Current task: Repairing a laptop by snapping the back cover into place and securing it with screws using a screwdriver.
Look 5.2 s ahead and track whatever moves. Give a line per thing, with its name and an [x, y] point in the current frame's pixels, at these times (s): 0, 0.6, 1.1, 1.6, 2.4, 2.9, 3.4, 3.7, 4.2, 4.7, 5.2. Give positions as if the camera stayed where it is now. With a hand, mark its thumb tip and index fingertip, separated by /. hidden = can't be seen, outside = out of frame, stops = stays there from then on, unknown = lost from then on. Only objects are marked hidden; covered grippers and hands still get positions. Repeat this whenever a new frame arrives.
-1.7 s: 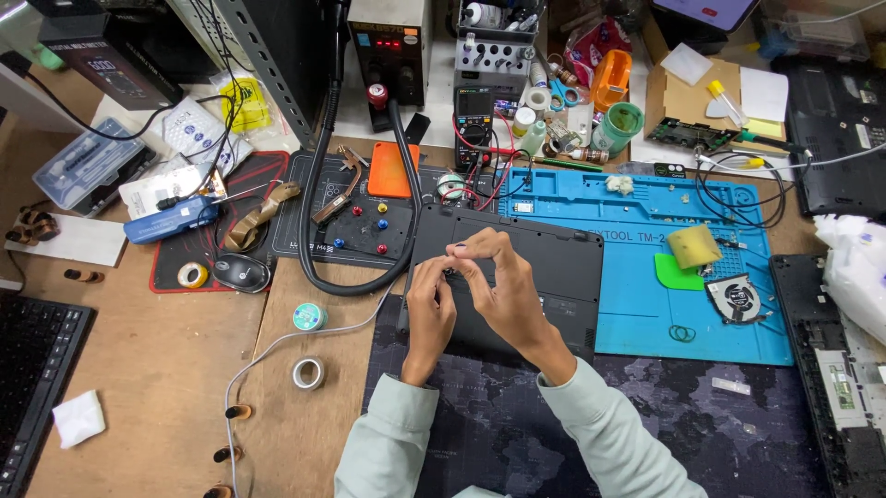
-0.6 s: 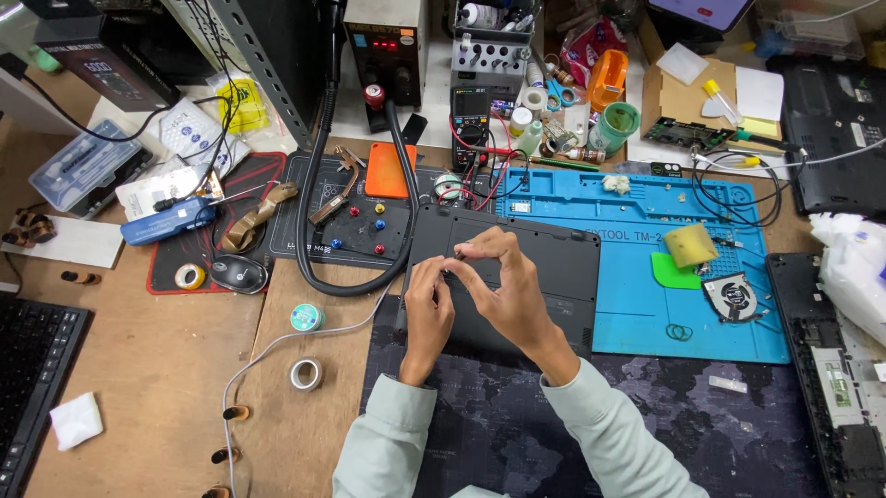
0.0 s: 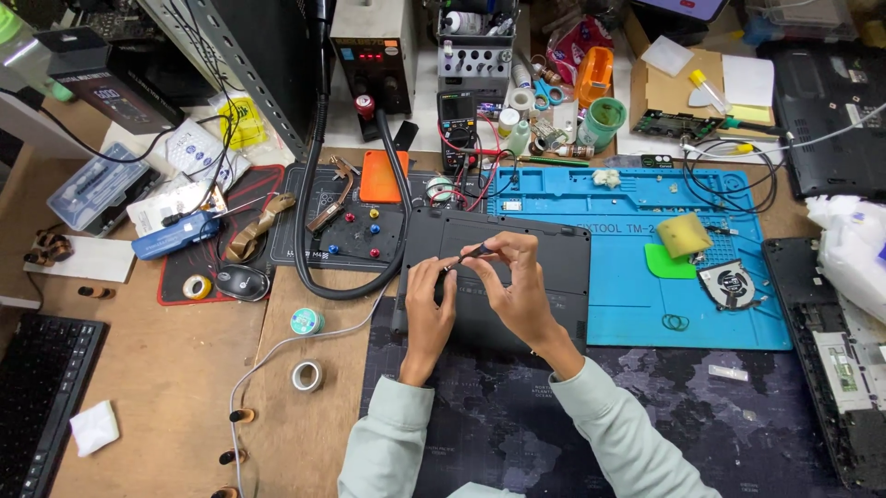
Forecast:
black precision screwdriver: [471, 255] [475, 259] [566, 239] [600, 238] [606, 240] [605, 238] [604, 240] [603, 241] [603, 242] [558, 238] [551, 243]
left hand: [450, 273]/[459, 262] [461, 269]/[474, 266] [534, 273]/[535, 267] [579, 264]/[577, 260] [597, 182]/[592, 184] [578, 184]/[581, 181] [580, 181]/[583, 174] [574, 188]/[579, 189] [504, 263]/[513, 260] [487, 267]/[486, 257] [481, 264]/[483, 256]
right hand: [469, 258]/[488, 243] [468, 270]/[471, 251] [584, 231]/[572, 230] [620, 228]/[607, 223] [619, 223]/[613, 211] [616, 225]/[609, 212] [617, 225]/[610, 213] [618, 224]/[611, 213] [629, 227]/[624, 225] [583, 232]/[579, 224] [576, 236]/[573, 228]

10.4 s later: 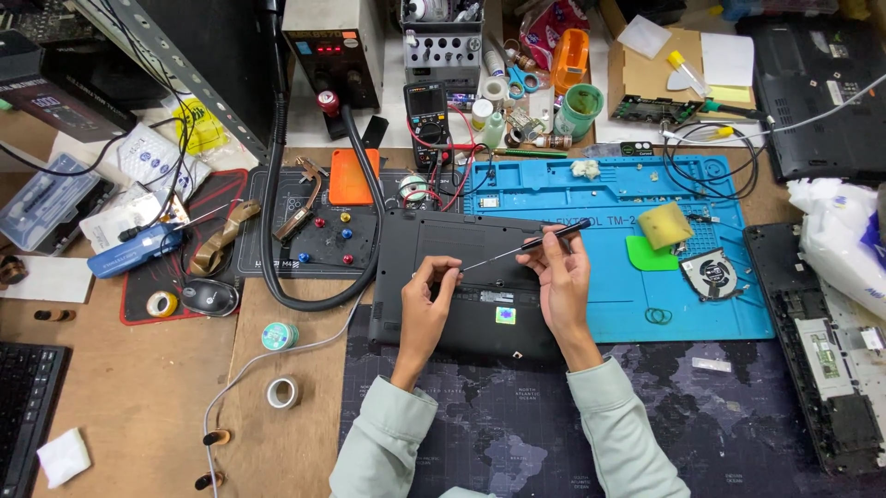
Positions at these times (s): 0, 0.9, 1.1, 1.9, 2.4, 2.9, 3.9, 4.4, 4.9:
black precision screwdriver: [526, 246] [523, 247] [518, 243] [381, 318] [405, 327] [433, 342] [435, 350] stops
tiny screw: [461, 271] [459, 278] [447, 271] [361, 339] [392, 345] [422, 355] hidden hidden hidden
left hand: [454, 270]/[461, 265] [453, 268]/[457, 261] [421, 270]/[434, 267] [290, 291]/[346, 268] [295, 287]/[349, 270] [305, 288]/[352, 275] [442, 356]/[444, 335] stops
right hand: [551, 236]/[549, 230] [544, 236]/[550, 223] [546, 232]/[553, 220] [383, 328]/[392, 302] [409, 334]/[414, 312] [431, 349]/[438, 337] [424, 362]/[424, 355] [430, 362]/[429, 358] [426, 372]/[434, 362]

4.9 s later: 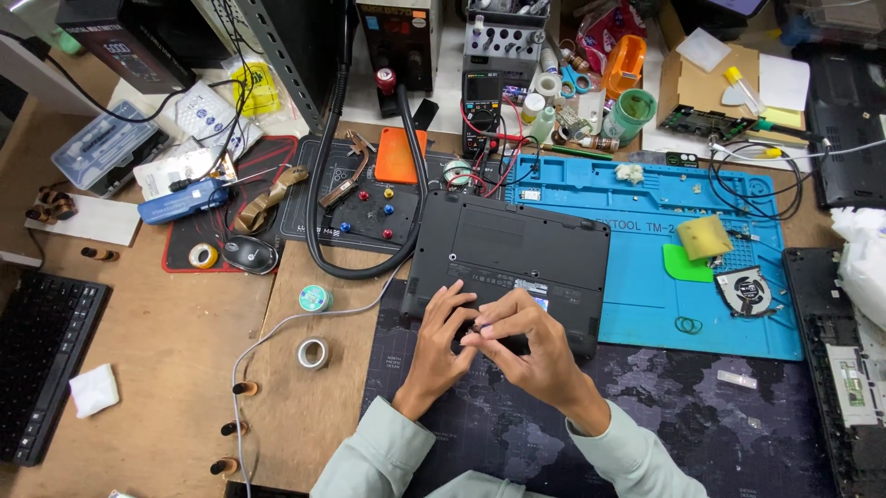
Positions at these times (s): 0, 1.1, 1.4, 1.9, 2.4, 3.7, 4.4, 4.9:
black precision screwdriver: [476, 326] [471, 323] [466, 330] [484, 298] [554, 265] [666, 216] stops
left hand: [480, 334]/[480, 319] [478, 325]/[479, 314] [472, 326]/[479, 318] [479, 320]/[479, 312] [496, 305]/[500, 309] [596, 178]/[597, 172] [589, 175]/[595, 173] [601, 172]/[600, 171]
right hand: [472, 340]/[483, 331] [477, 335]/[476, 325] [465, 346]/[469, 338] [489, 313]/[499, 283] [578, 261]/[578, 241] [655, 228]/[642, 239] stops

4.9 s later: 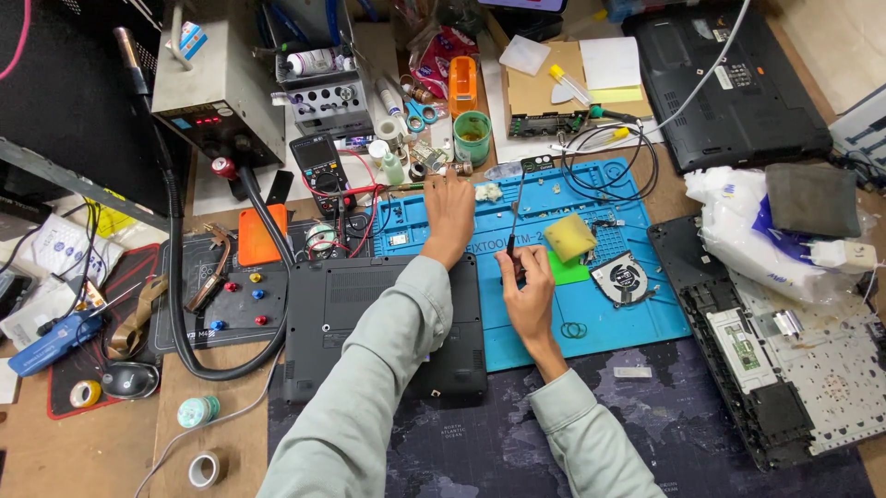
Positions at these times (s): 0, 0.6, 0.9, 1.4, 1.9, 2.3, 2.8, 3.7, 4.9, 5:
black precision screwdriver: [512, 235] [513, 236] [513, 236] [512, 241] [491, 264] [425, 295] [431, 310] [436, 316] [461, 309] [461, 308]
left hand: [463, 199]/[459, 199] [460, 199]/[461, 193] [466, 197]/[458, 186] [398, 245]/[397, 243] [371, 328]/[369, 321] [359, 327]/[356, 319] [358, 330]/[356, 322] [358, 330]/[360, 326] [366, 334]/[373, 333] [366, 335]/[373, 333]
right hand: [500, 252]/[501, 266] [502, 252]/[503, 267] [505, 252]/[503, 266] [503, 253]/[497, 261] [490, 275]/[477, 262] [439, 308]/[457, 275] [454, 305]/[464, 296] [461, 310]/[468, 300] [483, 294]/[480, 303] [485, 293]/[480, 303]

